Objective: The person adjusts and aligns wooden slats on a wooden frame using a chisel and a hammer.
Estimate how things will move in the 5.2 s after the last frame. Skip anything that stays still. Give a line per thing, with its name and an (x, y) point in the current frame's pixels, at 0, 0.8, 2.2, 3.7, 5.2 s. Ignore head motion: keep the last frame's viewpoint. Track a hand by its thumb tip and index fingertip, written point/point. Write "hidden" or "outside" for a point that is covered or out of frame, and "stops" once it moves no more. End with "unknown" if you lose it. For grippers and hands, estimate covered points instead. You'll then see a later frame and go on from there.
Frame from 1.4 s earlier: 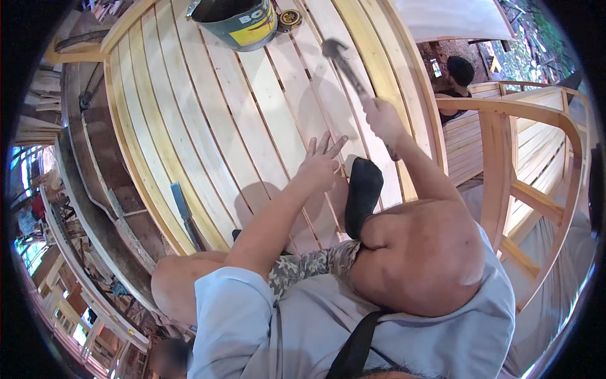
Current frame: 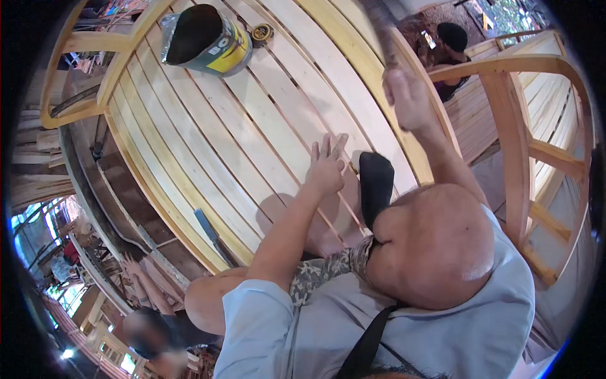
claw hammer: (388, 49) (388, 64) (380, 75) (349, 55) (211, 226)
left hand: (337, 176)/(336, 171) (336, 179)/(337, 168) outside/(251, 340) (208, 73)/(204, 72) (195, 240)/(194, 248)
right hand: (390, 70)/(386, 85) (390, 78)/(391, 94) (386, 87)/(387, 107) (349, 68)/(358, 77) (235, 216)/(227, 195)

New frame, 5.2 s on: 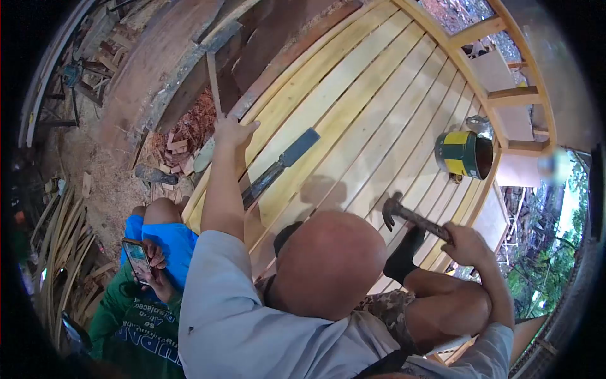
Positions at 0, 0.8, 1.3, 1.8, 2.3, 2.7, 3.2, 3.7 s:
claw hammer: (423, 224) (415, 186) (412, 188) (413, 186) (413, 186) stops
wide chisel with dark handle: (279, 167) (279, 167) (279, 167) (279, 167) (279, 167) (279, 167) (281, 166) (339, 123)
left hand: (257, 126)/(231, 119) (298, 97)/(290, 91) (293, 106)/(288, 104) (267, 119)/(264, 114) (271, 127)/(269, 124) (183, 140)/(181, 140) (269, 196)/(254, 193) (332, 151)/(317, 151)
right hand: (446, 248)/(448, 234) (429, 210)/(430, 200) (427, 218)/(431, 215) (423, 214)/(429, 209) (422, 214)/(428, 209) (425, 222)/(433, 213) (438, 217)/(442, 216) (436, 189)/(437, 187)

